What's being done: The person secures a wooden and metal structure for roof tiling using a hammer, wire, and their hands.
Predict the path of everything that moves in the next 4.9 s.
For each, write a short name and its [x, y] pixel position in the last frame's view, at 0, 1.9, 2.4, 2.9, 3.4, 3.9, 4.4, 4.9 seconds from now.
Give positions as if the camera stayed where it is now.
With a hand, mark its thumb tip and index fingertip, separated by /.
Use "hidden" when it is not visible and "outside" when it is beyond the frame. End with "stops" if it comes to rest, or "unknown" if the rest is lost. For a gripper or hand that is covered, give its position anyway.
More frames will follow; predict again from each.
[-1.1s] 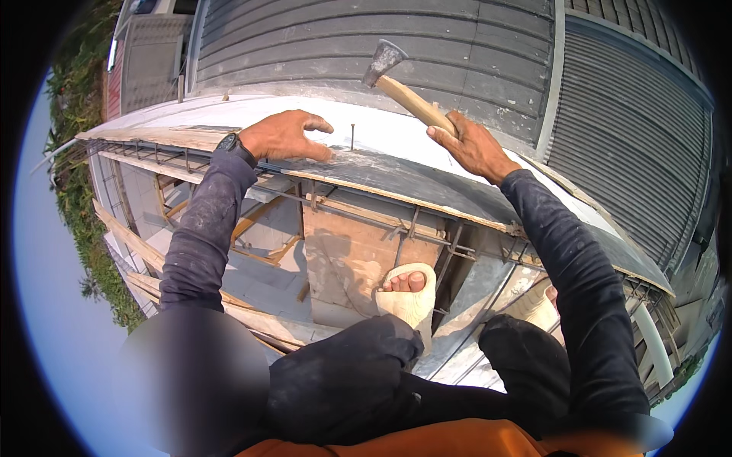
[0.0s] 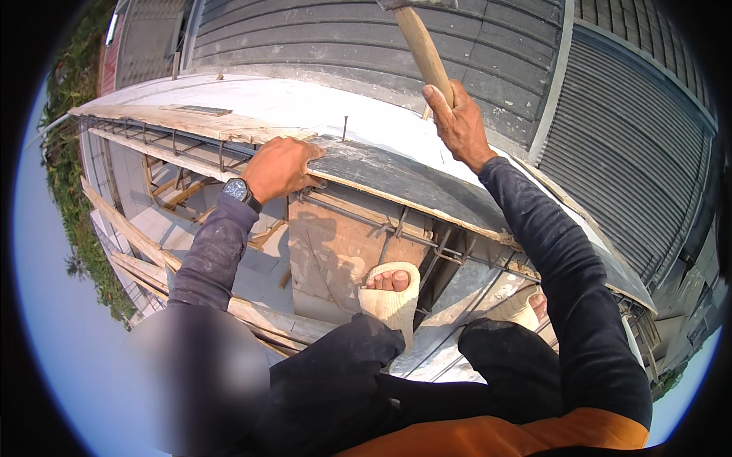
hatchet with wooden handle: [421, 46] [383, 129] [371, 102] [392, 62] [463, 92] [606, 217] [606, 266] [551, 340]
left hand: [315, 182]/[320, 152] [318, 183]/[321, 152] [317, 181]/[318, 152] [321, 183]/[320, 151] [320, 177]/[322, 150] [322, 168]/[322, 151] [388, 195]/[389, 162] [470, 227]/[480, 195]
right hand: [425, 90]/[434, 101] [398, 146]/[419, 136] [395, 127]/[418, 127] [400, 95]/[419, 108] [487, 128]/[506, 133] [601, 271]/[604, 264] [587, 315]/[590, 304] [529, 351]/[522, 348]

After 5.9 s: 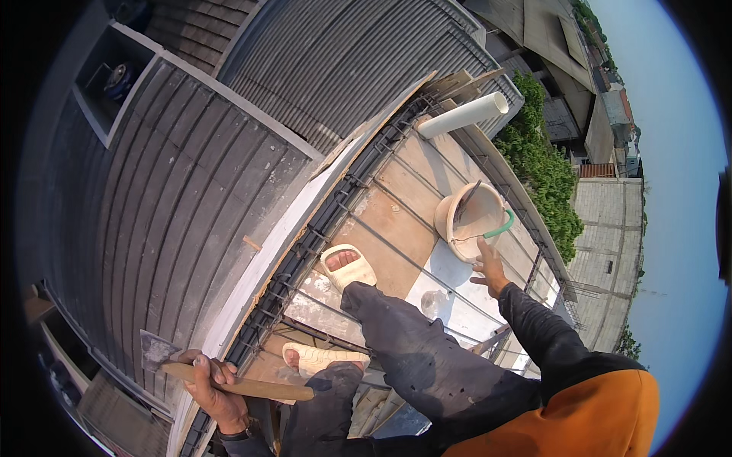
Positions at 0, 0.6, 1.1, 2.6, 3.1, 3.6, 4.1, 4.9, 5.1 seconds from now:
hatchet with wooden handle: [217, 379] [295, 405] [482, 405] [339, 156] [343, 144] [349, 164] [344, 177] [339, 173] [340, 157]
beige bucket with green handle: [472, 221] [478, 221] [486, 208] [486, 183] [481, 171] stops
left hand: [198, 357]/[198, 353] [271, 358]/[268, 363] [389, 291]/[401, 310] [364, 161]/[353, 168] [352, 148]/[339, 145] [353, 169]/[345, 164] [353, 179]/[350, 165] [348, 177]/[345, 167] [350, 162]/[343, 162]
right hand: [479, 239]/[485, 248] [490, 232]/[485, 235] [502, 211]/[497, 220] [504, 149]/[509, 152] [428, 76]/[418, 66] [423, 91]/[421, 89] [424, 93]/[423, 91] [423, 67]/[419, 62] [522, 69]/[508, 62]

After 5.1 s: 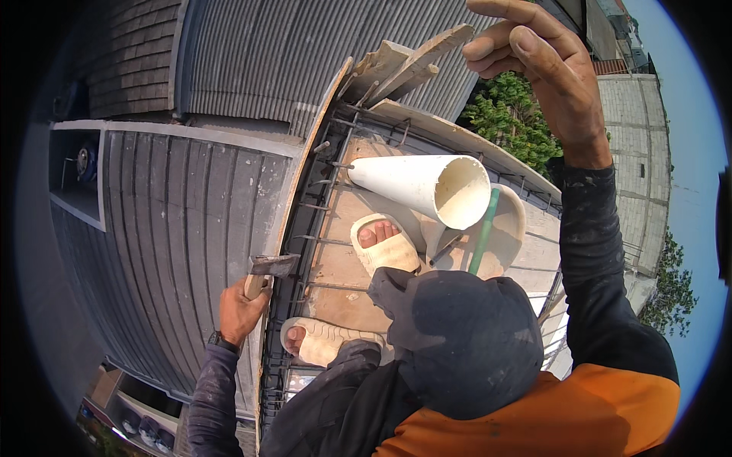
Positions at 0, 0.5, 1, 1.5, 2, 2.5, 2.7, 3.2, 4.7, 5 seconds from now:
hatchet with wooden handle: [253, 288] [236, 291] [235, 298] [234, 287] [169, 306] [131, 266] [131, 238] [165, 185] [253, 235] [233, 235]
steel nail: hidden hidden hidden hidden [172, 222] [209, 245] [213, 247] [219, 251] [267, 253] [266, 253]
left hand: [266, 291]/[261, 287] [250, 278]/[250, 277] [247, 283]/[249, 279] [250, 279]/[251, 274] [100, 297]/[121, 256] [94, 361]/[71, 307] [113, 333]/[87, 310] [210, 249]/[212, 247] [274, 253]/[280, 254] [273, 253]/[280, 255]
right hand: [520, 38]/[471, 15] [468, 225]/[467, 218] [450, 214]/[450, 211] [501, 207]/[498, 207] [117, 214]/[143, 183] [90, 249]/[110, 280] [107, 223]/[122, 258] [147, 194]/[176, 187] [266, 227]/[270, 203] [247, 234]/[258, 213]

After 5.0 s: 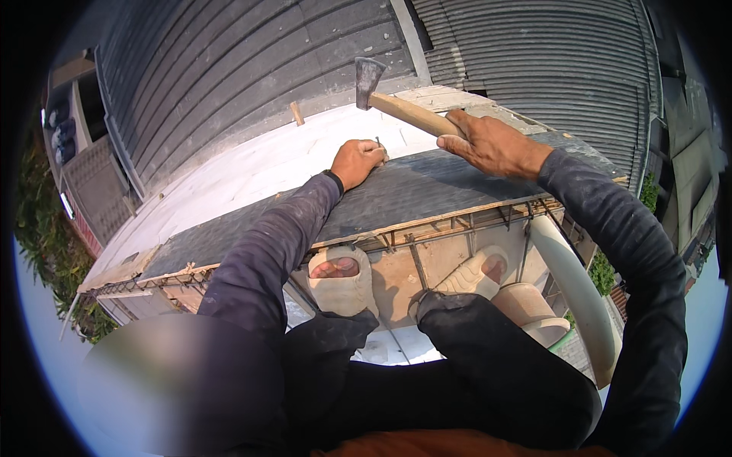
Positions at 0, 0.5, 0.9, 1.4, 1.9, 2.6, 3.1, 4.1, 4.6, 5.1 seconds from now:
hatchet with wooden handle: [409, 112] [418, 135] [415, 135] [418, 132] [411, 52] [413, 116] [400, 67] [421, 146] [407, 154] [553, 80]
left hand: [384, 154]/[383, 160] [384, 154]/[384, 160] [385, 156]/[383, 160] [384, 157]/[383, 158] [359, 173]/[352, 174] [357, 172]/[353, 172] [355, 173]/[353, 172] [358, 170]/[354, 167] [355, 170]/[351, 172] [401, 159]/[401, 147]
right hand: [437, 141]/[451, 131] [444, 148]/[464, 136] [434, 145]/[455, 134] [443, 149]/[464, 137] [437, 106]/[457, 103] [436, 133]/[462, 122] [429, 102]/[454, 109] [441, 159]/[466, 147] [433, 158]/[467, 153] [580, 107]/[590, 100]

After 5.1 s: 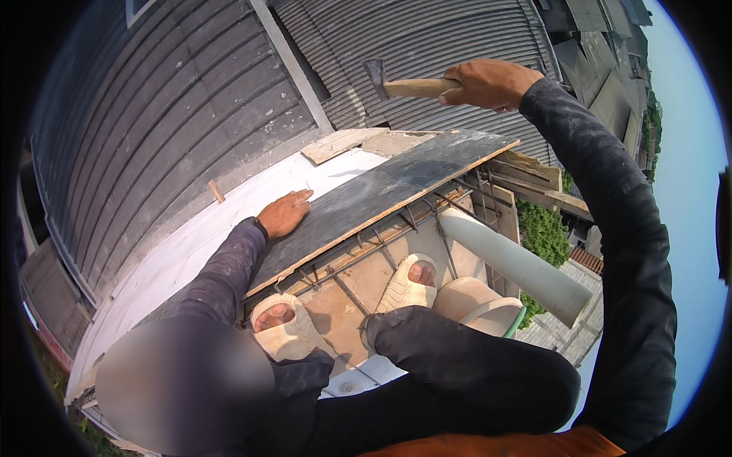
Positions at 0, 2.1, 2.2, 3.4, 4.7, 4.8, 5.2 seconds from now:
hatchet with wooden handle: [417, 87] [132, 95] [133, 94] [159, 109] [182, 114] [183, 115] [205, 113]
left hand: [309, 204]/[308, 194] [167, 104]/[157, 112] [169, 104]/[158, 112] [189, 123]/[176, 130] [211, 129]/[196, 137] [210, 129]/[195, 136] [247, 127]/[233, 134]
right hand: [447, 100]/[459, 91] [445, 295]/[448, 286] [444, 296]/[447, 288] [433, 300]/[435, 300] [429, 298]/[431, 291] [444, 299]/[441, 295] [509, 338]/[503, 341]

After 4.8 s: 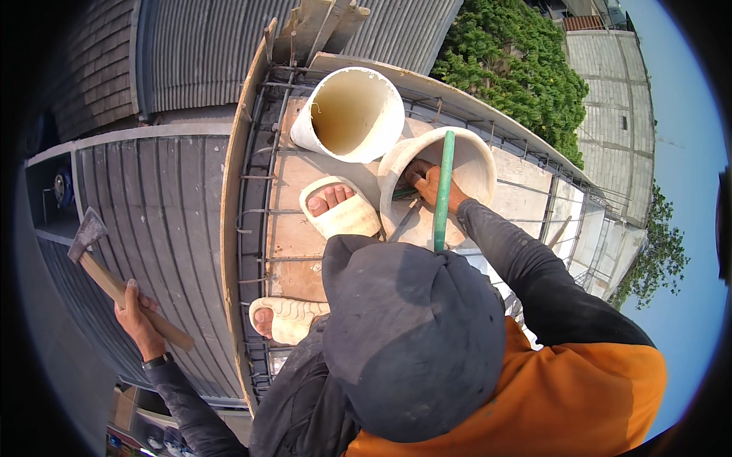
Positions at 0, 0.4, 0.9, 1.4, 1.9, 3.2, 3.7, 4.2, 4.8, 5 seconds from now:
hatchet with wooden handle: [118, 291] [107, 295] hidden [76, 64] [116, 55] [221, 79] [228, 84] [217, 92] [190, 88] [224, 92]
steel nail: hidden [490, 191] [378, 144] [251, 109] [166, 97] [255, 108] [259, 109] [256, 114] [259, 119] hidden
right hand: [410, 179]/[407, 176] [492, 167]/[487, 176] unknown

